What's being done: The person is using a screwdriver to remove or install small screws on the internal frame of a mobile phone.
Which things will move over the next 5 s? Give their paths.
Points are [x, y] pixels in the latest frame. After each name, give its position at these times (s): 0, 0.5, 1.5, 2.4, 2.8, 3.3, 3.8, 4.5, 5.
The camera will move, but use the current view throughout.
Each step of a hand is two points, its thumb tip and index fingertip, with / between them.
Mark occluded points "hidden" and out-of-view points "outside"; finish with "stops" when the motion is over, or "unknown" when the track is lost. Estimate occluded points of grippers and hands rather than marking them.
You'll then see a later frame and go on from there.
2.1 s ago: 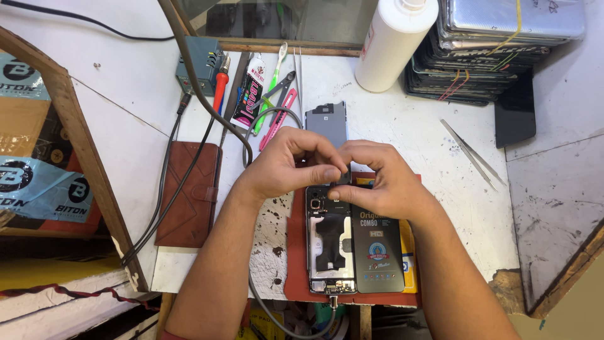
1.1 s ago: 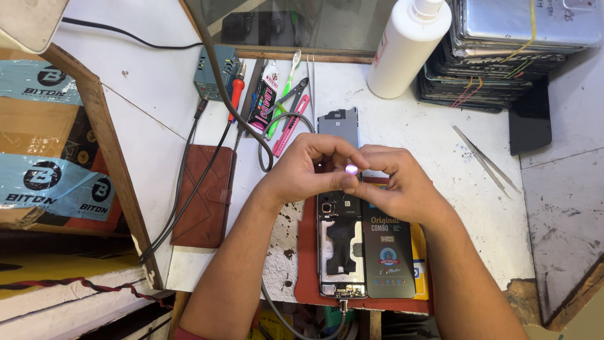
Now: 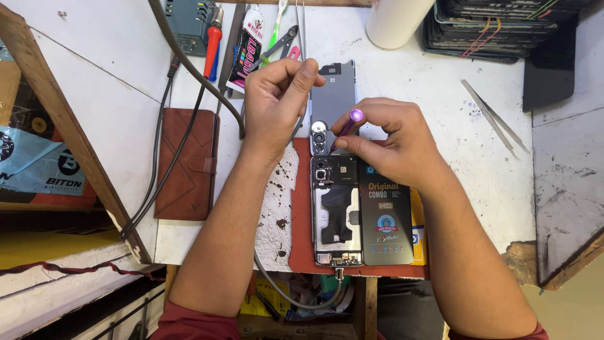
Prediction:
purple precision screwdriver: [347, 127] [340, 134] [349, 142] hidden hidden [352, 138] stops
left hand: [312, 64]/[319, 86] [316, 70]/[320, 88] [347, 148]/[339, 133] [345, 134]/[348, 130] [344, 143]/[344, 137] [346, 141]/[348, 131] stops
right hand: [341, 142]/[339, 130] [332, 150]/[334, 140] [334, 157]/[338, 145] [334, 156]/[334, 140] [330, 157]/[332, 139] [334, 155]/[333, 140] [337, 157]/[341, 141] stops

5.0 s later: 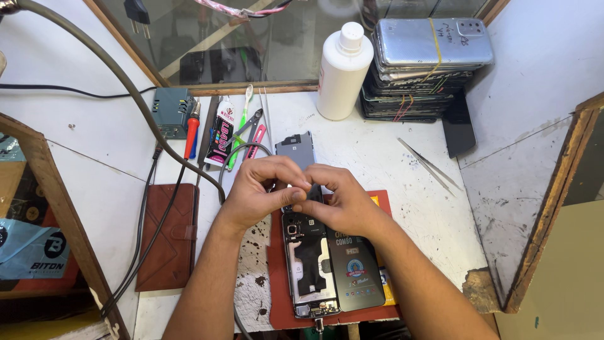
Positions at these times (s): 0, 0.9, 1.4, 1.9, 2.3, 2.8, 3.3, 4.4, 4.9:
purple precision screwdriver: [306, 193] [305, 190] [304, 189] [306, 190] [307, 188] hidden hidden [311, 177] [310, 178]
left hand: [302, 198]/[302, 187] [302, 195]/[301, 184] [299, 192]/[297, 181] [301, 194]/[300, 181] [301, 192]/[300, 180] [302, 189]/[301, 176] [299, 191]/[298, 177] [301, 185]/[301, 166] [301, 187]/[303, 167]
right hand: [296, 210]/[300, 196] [296, 208]/[295, 189] [294, 204]/[289, 184] [296, 205]/[291, 191] [296, 208]/[291, 190] [297, 203]/[293, 183] [291, 204]/[289, 186] [302, 195]/[308, 182] [301, 195]/[308, 183]

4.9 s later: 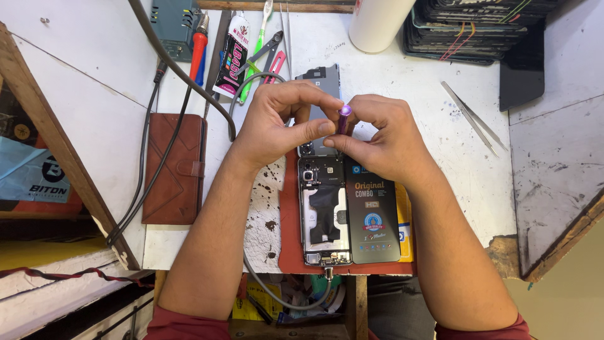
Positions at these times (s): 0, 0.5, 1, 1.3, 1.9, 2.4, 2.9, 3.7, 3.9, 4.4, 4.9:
purple precision screwdriver: [343, 122] [343, 122] [343, 134] [342, 133] [347, 138] stops
left hand: [331, 132]/[336, 107] [332, 134]/[337, 109] [345, 150]/[345, 116] [348, 146]/[349, 129] [346, 149]/[352, 129] [344, 154]/[351, 133] [346, 152]/[357, 137] [345, 150]/[358, 123] [343, 149]/[356, 124] [345, 148]/[353, 125] [346, 151]/[353, 127]
right hand: [329, 142]/[339, 128] [328, 144]/[338, 130] [324, 159]/[336, 134] [336, 161]/[337, 143] [340, 161]/[339, 143] [340, 161]/[341, 145] [343, 161]/[346, 146] [340, 155]/[341, 142] [339, 152]/[342, 138] [339, 153]/[339, 140] [336, 156]/[342, 142]

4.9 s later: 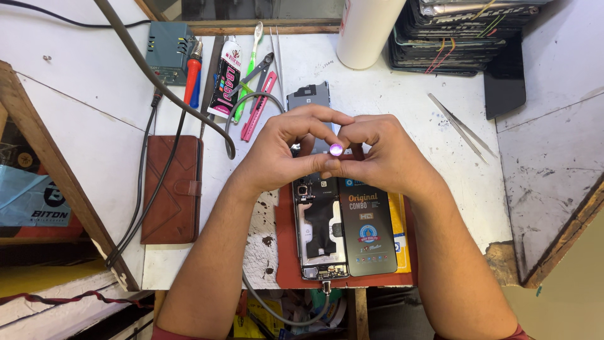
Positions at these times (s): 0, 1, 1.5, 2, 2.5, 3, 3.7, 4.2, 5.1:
left hand: [336, 165]/[342, 143] [339, 165]/[344, 151] [341, 168]/[342, 149] [341, 166]/[348, 150] [339, 167]/[344, 153] [337, 166]/[344, 152] [334, 160]/[342, 152] [332, 156]/[343, 151] [311, 111]/[319, 110]

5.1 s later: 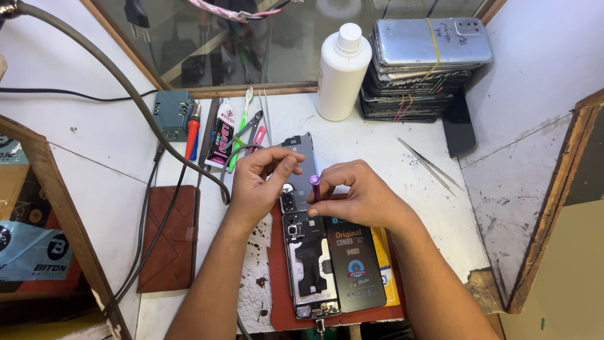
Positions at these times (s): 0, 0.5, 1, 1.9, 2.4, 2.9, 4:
purple precision screwdriver: [315, 189] [318, 190] [310, 197] [310, 195] [309, 202] [313, 196] [311, 194]
left hand: [294, 160]/[300, 158] [294, 159]/[299, 161] [295, 159]/[299, 162] [296, 161]/[300, 163] [309, 203]/[311, 187] [316, 205]/[319, 192] [311, 206]/[314, 192]
right hand: [311, 214]/[320, 207] [311, 210]/[309, 201] [305, 217]/[301, 208] [303, 216]/[299, 206] [300, 225]/[302, 207] [305, 219]/[305, 203] [309, 218]/[303, 203]

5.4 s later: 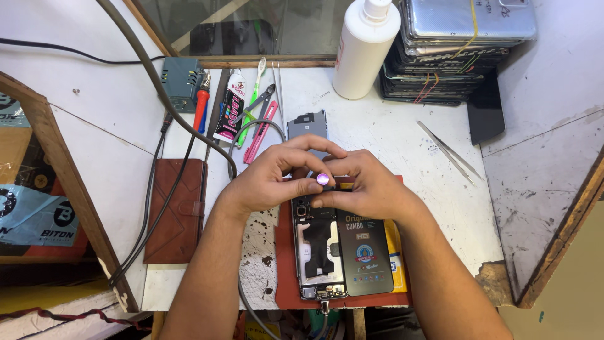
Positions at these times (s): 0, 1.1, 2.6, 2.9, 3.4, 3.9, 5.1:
left hand: [322, 191]/[329, 180] [322, 191]/[330, 178] [298, 145]/[305, 146] [293, 140]/[302, 146] [294, 139]/[302, 147] [296, 141]/[302, 147] [318, 163]/[324, 162]
right hand: [315, 204]/[311, 187] [320, 201]/[315, 189] [310, 197]/[308, 186] [308, 197]/[306, 187] [308, 195]/[306, 186] [308, 195]/[306, 185] [316, 191]/[312, 176]

